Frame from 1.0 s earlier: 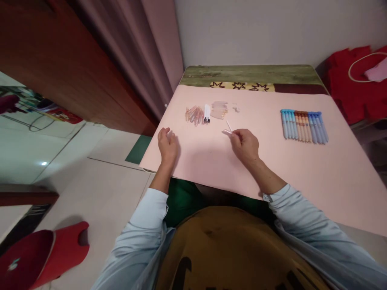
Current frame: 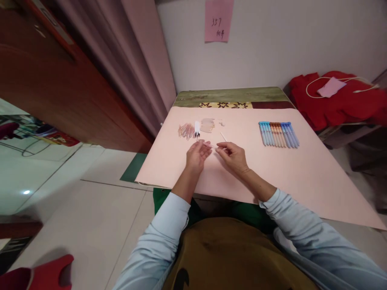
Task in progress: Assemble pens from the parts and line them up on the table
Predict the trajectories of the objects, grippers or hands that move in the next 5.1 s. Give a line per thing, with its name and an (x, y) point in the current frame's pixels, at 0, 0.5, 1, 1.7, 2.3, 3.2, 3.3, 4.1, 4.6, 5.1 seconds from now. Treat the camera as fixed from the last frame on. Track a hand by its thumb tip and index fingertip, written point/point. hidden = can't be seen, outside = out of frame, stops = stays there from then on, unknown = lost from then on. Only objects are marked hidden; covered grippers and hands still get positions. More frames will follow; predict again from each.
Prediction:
translucent pale lower pen barrel: (214, 147) (213, 140) (212, 135) (210, 142) (209, 148) (221, 131) (221, 128) stops
pink upper pen barrel: (203, 144) (196, 140) (191, 134) (190, 136) (195, 140) (189, 117) (187, 113) (202, 107) (208, 111) (207, 111)
white ink refill: hidden hidden hidden (193, 126) (195, 137) (199, 110) (198, 107) (215, 105) (219, 107) (223, 115)
left hand: (203, 138)/(203, 141) (196, 137)/(198, 136) (189, 133)/(191, 136) (191, 135)/(193, 136) (202, 138)/(201, 141) (201, 111)/(198, 111) (201, 109)/(198, 109) (216, 107)/(212, 108) (221, 112)/(215, 116) (220, 110)/(217, 113)
right hand: (218, 149)/(218, 146) (210, 130)/(210, 130) (214, 134)/(215, 133) (201, 131)/(204, 131) (211, 144)/(213, 147) (224, 129)/(222, 128) (225, 128)/(223, 127) (226, 126)/(223, 126) (222, 128)/(221, 128) (224, 127)/(219, 129)

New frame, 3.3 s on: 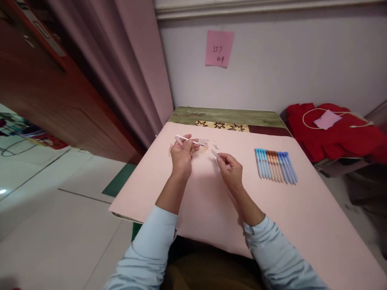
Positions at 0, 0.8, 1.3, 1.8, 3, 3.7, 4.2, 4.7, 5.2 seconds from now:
translucent pale lower pen barrel: (216, 155) (220, 157) (216, 156) (217, 158) (236, 158) (226, 164) stops
pink upper pen barrel: (179, 141) (195, 137) (201, 141) (200, 141) (191, 160) (184, 169) (183, 171) (186, 166) (184, 164)
white ink refill: (189, 140) (205, 141) (209, 144) (214, 152) (233, 150) (223, 160) (219, 161) stops
left hand: (194, 138)/(191, 137) (210, 139)/(207, 138) (215, 144)/(209, 147) (215, 142)/(211, 144) (197, 161)/(193, 162) (184, 168)/(184, 164) (178, 164)/(184, 165) (185, 167)/(186, 167) (182, 167)/(183, 164)
right hand: (220, 159)/(217, 157) (220, 158)/(218, 156) (215, 161)/(216, 158) (218, 160)/(213, 160) (233, 156)/(232, 153) (232, 161)/(232, 158) (233, 160)/(231, 158) (225, 151)/(224, 151) (229, 145)/(229, 145)

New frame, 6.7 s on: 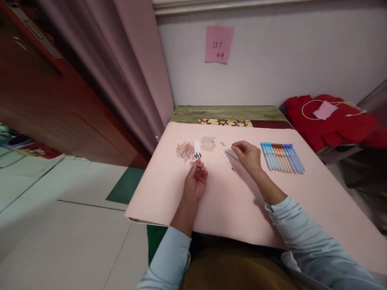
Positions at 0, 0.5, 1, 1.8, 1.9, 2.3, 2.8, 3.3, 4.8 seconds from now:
translucent pale lower pen barrel: (235, 158) (235, 158) (235, 158) (235, 158) (235, 158) (235, 158) (237, 156) (267, 137) (227, 165)
pink upper pen barrel: (197, 164) (204, 162) (202, 164) (196, 172) (189, 172) (201, 160) (205, 157) (203, 158) (209, 161)
white ink refill: (230, 155) (230, 155) (230, 155) (230, 155) (230, 155) (230, 155) (232, 153) (266, 130) (220, 163)
left hand: (197, 163)/(198, 161) (203, 162)/(205, 161) (203, 162)/(206, 163) (195, 171)/(198, 170) (188, 172)/(190, 169) (199, 161)/(201, 156) (205, 160)/(206, 157) (204, 159)/(206, 157) (214, 160)/(213, 160)
right hand: (233, 147)/(234, 147) (226, 158)/(224, 157) (217, 162)/(214, 163) (220, 167)/(218, 165) (233, 163)/(232, 163) (250, 152)/(250, 154) (241, 159)/(241, 158) (267, 141)/(266, 140) (228, 166)/(228, 165)

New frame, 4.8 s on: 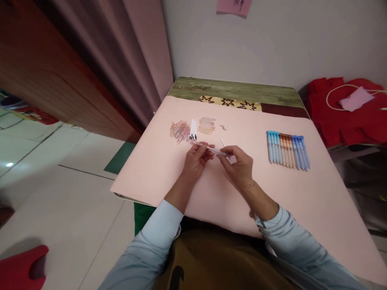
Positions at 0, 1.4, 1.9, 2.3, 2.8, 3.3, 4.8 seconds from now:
translucent pale lower pen barrel: (220, 153) (220, 152) (218, 155) (221, 156) (221, 158) (229, 163) (268, 147)
pink upper pen barrel: (201, 146) (202, 146) (201, 144) (205, 144) (209, 141) (220, 146) (266, 136)
left hand: (207, 145)/(206, 145) (208, 144)/(207, 146) (209, 146)/(208, 147) (214, 145)/(213, 149) (219, 147)/(216, 151) (234, 155)/(227, 158) (221, 166)/(223, 166)
right hand: (221, 154)/(222, 153) (220, 154)/(224, 148) (216, 156)/(221, 154) (220, 157)/(223, 159) (225, 158)/(219, 172) (226, 167)/(230, 167) (258, 148)/(258, 154)

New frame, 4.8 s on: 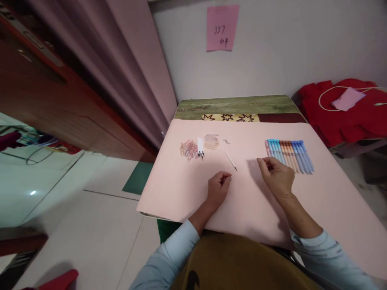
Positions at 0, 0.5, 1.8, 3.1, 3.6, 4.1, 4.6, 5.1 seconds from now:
pink upper pen barrel: hidden (183, 160) (207, 168) (207, 166) (206, 164) (209, 167) (210, 163) (208, 167)
small bunch of metal springs: (227, 141) (227, 141) (226, 141) (232, 151) stops
left hand: (231, 179)/(232, 178) (188, 162)/(188, 161) (208, 169)/(206, 167) (209, 169)/(208, 165) (210, 167)/(209, 164) (209, 167)/(209, 167) (209, 168)/(211, 164) (203, 165)/(203, 164)
right hand: (260, 159)/(262, 164) (257, 164)/(260, 169) (231, 141)/(231, 142) (236, 148)/(234, 149) (245, 160)/(244, 161) (232, 165)/(233, 167) (234, 164)/(235, 165) (231, 164)/(230, 162)

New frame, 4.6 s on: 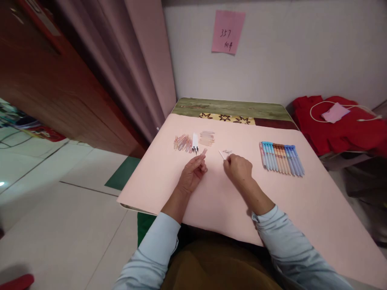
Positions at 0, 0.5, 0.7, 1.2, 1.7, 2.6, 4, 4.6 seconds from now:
white ink refill: (223, 157) (220, 152) (214, 160) (212, 161) (211, 161) (221, 153) hidden (229, 165)
pink upper pen barrel: (203, 155) (200, 160) (194, 157) (194, 157) (198, 159) (188, 158) (187, 167) (188, 168)
translucent pale lower pen barrel: hidden hidden hidden hidden hidden hidden (203, 144) (237, 159)
left hand: (202, 160)/(204, 157) (196, 157)/(196, 157) (193, 155)/(194, 156) (193, 156)/(193, 156) (201, 159)/(201, 158) (193, 160)/(192, 158) (192, 159)/(195, 167) (199, 161)/(199, 160)
right hand: (227, 161)/(228, 163) (224, 158)/(224, 156) (222, 163)/(221, 162) (220, 164)/(219, 164) (218, 162)/(221, 161) (231, 154)/(234, 155) (207, 147)/(207, 146) (242, 162)/(241, 158)

